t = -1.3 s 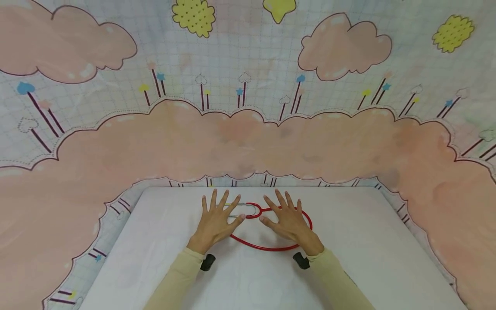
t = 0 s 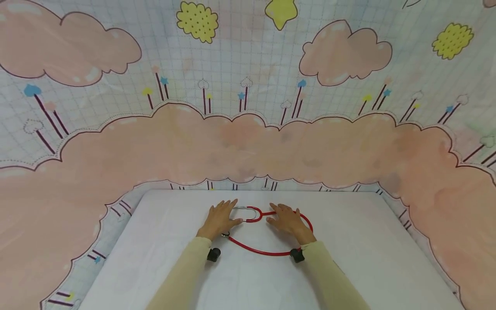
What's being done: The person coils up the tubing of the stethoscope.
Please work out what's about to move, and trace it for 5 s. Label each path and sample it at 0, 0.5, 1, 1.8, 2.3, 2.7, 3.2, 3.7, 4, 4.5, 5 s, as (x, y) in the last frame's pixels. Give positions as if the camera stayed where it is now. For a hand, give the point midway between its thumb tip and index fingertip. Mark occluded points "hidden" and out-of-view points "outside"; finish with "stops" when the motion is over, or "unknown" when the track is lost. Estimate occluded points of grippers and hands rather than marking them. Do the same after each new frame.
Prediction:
red stethoscope: (261, 215) (261, 215) (261, 215) (259, 209) (260, 210) (255, 214) (255, 215) (259, 219) (262, 221) (265, 225) (268, 226)
left hand: (234, 210) (232, 213) (231, 216) (229, 214) (234, 214) (230, 219) (229, 221) (232, 224) (233, 226) (237, 229) (242, 231)
right hand: (264, 212) (267, 215) (268, 215) (267, 208) (268, 210) (272, 212) (277, 216) (277, 214) (276, 209) (270, 203) (261, 201)

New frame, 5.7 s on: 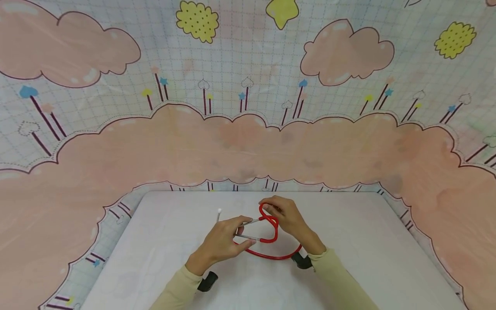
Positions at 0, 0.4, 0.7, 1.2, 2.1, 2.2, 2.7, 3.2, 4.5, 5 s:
red stethoscope: (274, 226) (270, 223) (267, 222) (261, 216) (246, 216) (246, 216) (244, 217) (248, 219) (261, 222) (266, 227)
left hand: (249, 232) (249, 230) (248, 226) (243, 220) (229, 211) (229, 211) (227, 212) (231, 217) (244, 225) (250, 230)
right hand: (256, 207) (250, 211) (248, 215) (248, 222) (255, 246) (255, 247) (256, 251) (263, 238) (261, 210) (260, 208)

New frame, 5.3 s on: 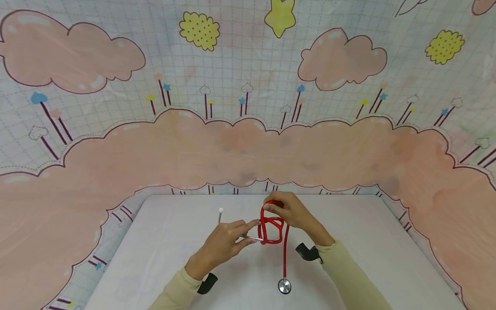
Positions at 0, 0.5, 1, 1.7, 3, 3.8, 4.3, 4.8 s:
red stethoscope: (267, 229) (265, 226) (259, 219) (248, 211) (244, 210) (247, 209) (249, 211) (253, 215)
left hand: (253, 232) (250, 229) (245, 223) (235, 216) (230, 212) (233, 212) (235, 213) (240, 218)
right hand: (259, 208) (256, 211) (257, 218) (258, 230) (256, 241) (260, 234) (260, 225) (259, 221)

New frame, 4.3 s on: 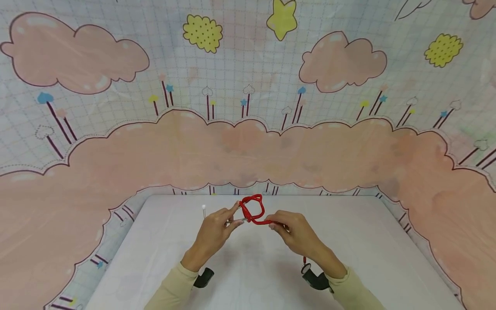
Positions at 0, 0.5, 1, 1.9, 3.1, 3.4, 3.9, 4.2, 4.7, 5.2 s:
red stethoscope: (250, 211) (254, 215) (259, 221) (265, 234) (266, 234) (262, 230) (259, 223) (256, 218) (248, 211) (246, 209)
left hand: (237, 213) (241, 218) (245, 223) (250, 236) (253, 236) (251, 232) (247, 226) (244, 221) (236, 214) (233, 213)
right hand: (261, 224) (260, 220) (260, 220) (264, 222) (256, 218) (258, 219) (259, 224) (258, 224) (256, 232) (256, 241)

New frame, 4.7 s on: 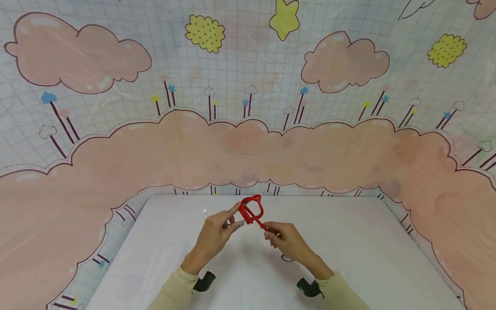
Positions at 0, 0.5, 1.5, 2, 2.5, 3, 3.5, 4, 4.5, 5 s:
red stethoscope: (250, 211) (247, 210) (251, 218) (255, 224) (259, 233) (266, 244) (271, 250) (267, 241) (261, 232) (258, 230)
left hand: (237, 214) (234, 213) (239, 220) (244, 226) (249, 235) (255, 245) (260, 249) (256, 243) (250, 236) (247, 233)
right hand: (257, 232) (258, 241) (259, 244) (263, 235) (264, 231) (265, 231) (265, 230) (262, 224) (267, 220) (264, 225)

